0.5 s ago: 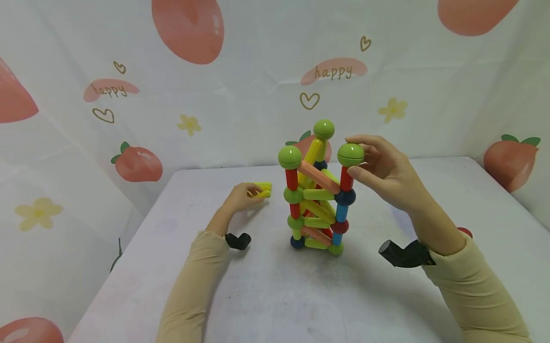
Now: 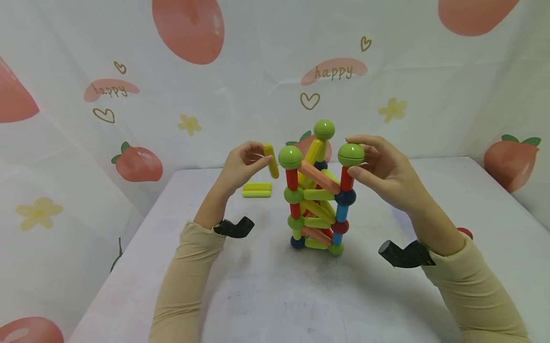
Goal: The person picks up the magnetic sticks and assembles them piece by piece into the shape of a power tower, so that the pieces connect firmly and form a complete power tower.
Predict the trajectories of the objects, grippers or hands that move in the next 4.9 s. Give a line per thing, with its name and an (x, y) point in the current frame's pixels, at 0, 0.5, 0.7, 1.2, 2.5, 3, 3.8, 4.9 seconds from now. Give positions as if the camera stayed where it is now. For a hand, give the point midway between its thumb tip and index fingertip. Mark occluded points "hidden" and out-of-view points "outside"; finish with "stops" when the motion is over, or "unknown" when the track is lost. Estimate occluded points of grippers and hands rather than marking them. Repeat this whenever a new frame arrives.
long yellow magnetic stick: (272, 160) (280, 128) (291, 125) (317, 132) (330, 154) (330, 151) (329, 157) (329, 163)
left hand: (266, 155) (265, 120) (275, 114) (306, 121) (326, 151) (327, 151) (325, 158) (291, 145)

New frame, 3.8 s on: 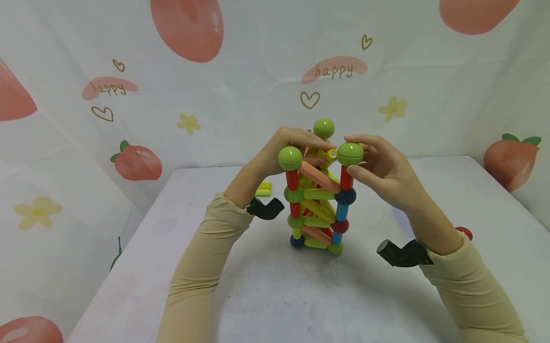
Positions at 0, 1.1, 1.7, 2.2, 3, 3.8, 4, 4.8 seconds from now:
magnetic stick-and-ball tower: (319, 197) (319, 198) (320, 197) (320, 197) (302, 198) (282, 195) stops
long yellow magnetic stick: (329, 156) (294, 164) stops
short red magnetic stick: hidden hidden hidden hidden hidden (318, 191) (319, 191) (321, 139)
left hand: (326, 158) (291, 144) (290, 185) (290, 183) (277, 187) (253, 169) stops
right hand: (347, 155) (344, 157) (346, 157) (345, 157) (345, 155) (323, 189) (323, 190) (325, 144)

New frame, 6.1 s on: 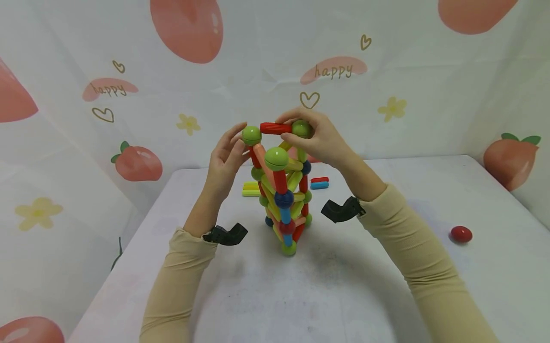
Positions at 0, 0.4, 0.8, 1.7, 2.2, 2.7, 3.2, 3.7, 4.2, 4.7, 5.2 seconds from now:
short blue magnetic stick: (320, 186) (320, 186) (320, 186) (319, 186) (320, 187) (327, 163) (326, 141) (306, 146) (294, 144) (289, 143) (289, 142)
right hand: (279, 128) (277, 133) (296, 117) (322, 185) (325, 188) (332, 164) (333, 146) (304, 156) (290, 153) (278, 159) (319, 141)

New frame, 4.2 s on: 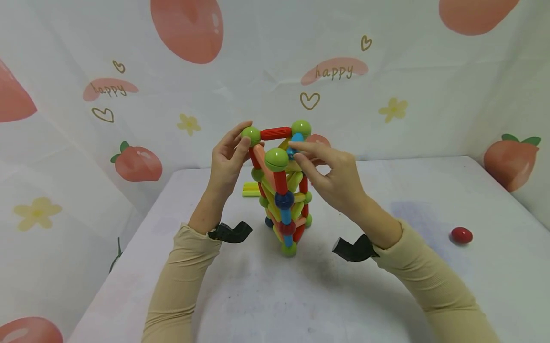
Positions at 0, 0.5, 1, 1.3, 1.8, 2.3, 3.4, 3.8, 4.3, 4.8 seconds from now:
magnetic stick-and-ball tower: (284, 195) (284, 195) (284, 195) (284, 195) (284, 195) (284, 196) (294, 198) (313, 200) stops
short blue magnetic stick: (295, 145) (290, 143) (326, 143) stops
short red magnetic stick: (319, 181) (319, 181) (319, 181) (319, 181) (319, 181) (322, 181) (316, 125) (309, 151) (316, 159) (316, 160)
left hand: (247, 130) (247, 130) (247, 130) (247, 131) (248, 131) (247, 131) (262, 149) (282, 159) (285, 161) (278, 160)
right hand: (291, 154) (278, 159) (320, 142) (323, 168) (324, 179) (325, 180) (325, 130) (320, 154) (327, 162) (332, 158)

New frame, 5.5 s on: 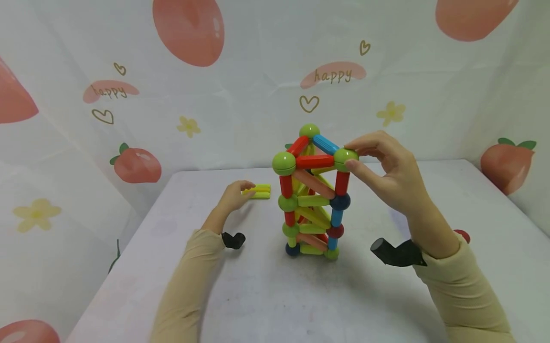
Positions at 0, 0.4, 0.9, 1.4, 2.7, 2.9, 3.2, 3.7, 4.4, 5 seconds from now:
long lime-green magnetic stick: (260, 195) (257, 198) (264, 151) (274, 109) (312, 106) stops
long yellow magnetic stick: (260, 190) (260, 190) (260, 190) (260, 190) (260, 190) (260, 190) (260, 190) (260, 189) (260, 174) (273, 109)
left hand: (251, 191) (249, 200) (255, 152) (266, 99) (287, 120) (274, 142) (259, 175) (255, 190) (256, 175) (269, 115)

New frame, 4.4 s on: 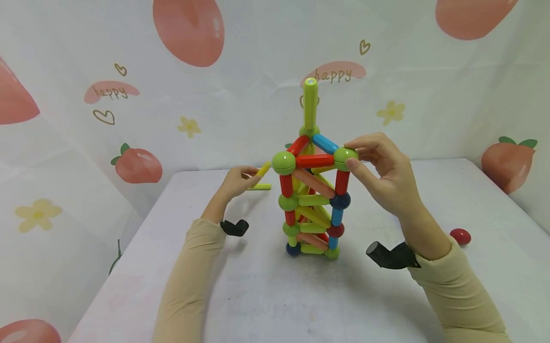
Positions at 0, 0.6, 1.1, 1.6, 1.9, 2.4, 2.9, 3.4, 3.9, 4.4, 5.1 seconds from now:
long yellow magnetic stick: (260, 173) (272, 109) (295, 120) stops
long lime-green magnetic stick: (260, 188) (260, 188) (260, 188) (260, 188) (260, 188) (257, 186) (256, 184) (240, 132) (296, 137) (325, 141) (330, 118)
left hand: (257, 175) (269, 115) (289, 124) (272, 132) (256, 159) (248, 183) (247, 183) (224, 121) (274, 125) (311, 133) (281, 133)
right hand: (347, 153) (346, 154) (346, 154) (346, 154) (346, 154) (345, 153) (346, 153) (346, 153) (346, 153) (343, 151) (337, 140)

